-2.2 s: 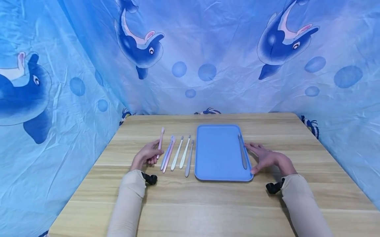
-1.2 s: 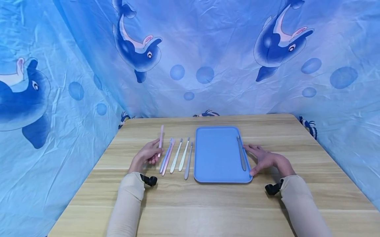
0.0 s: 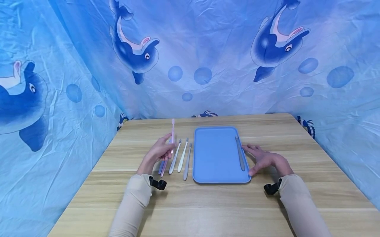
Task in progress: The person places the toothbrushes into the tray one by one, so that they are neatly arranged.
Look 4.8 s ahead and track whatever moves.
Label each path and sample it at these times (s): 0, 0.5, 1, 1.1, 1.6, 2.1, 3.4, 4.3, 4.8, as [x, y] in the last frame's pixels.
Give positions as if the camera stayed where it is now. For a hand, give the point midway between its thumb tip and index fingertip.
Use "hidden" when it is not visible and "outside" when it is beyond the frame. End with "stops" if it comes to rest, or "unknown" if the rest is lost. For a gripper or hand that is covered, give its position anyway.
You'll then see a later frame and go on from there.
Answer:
pink toothbrush: [173, 136] [181, 136] [192, 138] [195, 138] [204, 139] [215, 142] [233, 150] [237, 152] [236, 152]
left hand: [171, 140] [179, 140] [191, 141] [194, 141] [203, 142] [215, 145] [234, 153] [237, 155] [238, 156]

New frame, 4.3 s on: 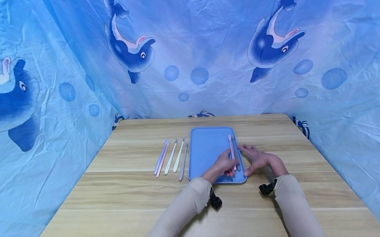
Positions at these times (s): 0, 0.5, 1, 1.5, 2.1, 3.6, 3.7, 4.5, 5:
left hand: [233, 156] [234, 156] [235, 156] [235, 158] [235, 158] [207, 142] [201, 141] [173, 140] [160, 142]

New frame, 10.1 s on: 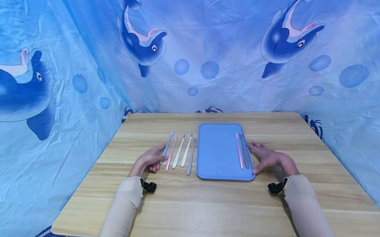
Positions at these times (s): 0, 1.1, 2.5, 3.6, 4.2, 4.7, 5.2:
light blue toothbrush: [166, 148] [164, 144] [176, 136] [197, 135] [210, 136] [219, 138] [226, 140]
left hand: [163, 152] [160, 149] [173, 140] [194, 139] [208, 140] [218, 143] [225, 145]

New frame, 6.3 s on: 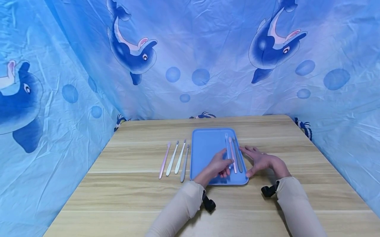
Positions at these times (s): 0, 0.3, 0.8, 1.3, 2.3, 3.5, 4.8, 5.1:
left hand: [228, 155] [229, 156] [227, 158] [227, 158] [223, 155] [182, 145] [160, 149] [158, 153]

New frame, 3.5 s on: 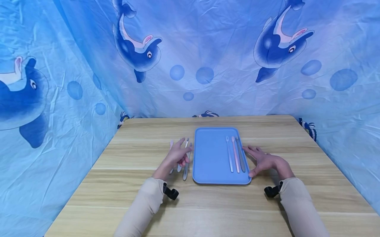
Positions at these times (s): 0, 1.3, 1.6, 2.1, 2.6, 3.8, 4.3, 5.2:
pink toothbrush: [170, 147] [170, 147] [170, 147] [170, 147] [170, 147] [162, 157] [162, 155] [166, 148]
left hand: [185, 144] [163, 147] [161, 150] [160, 154] [161, 157] [160, 157] [160, 155] [163, 147]

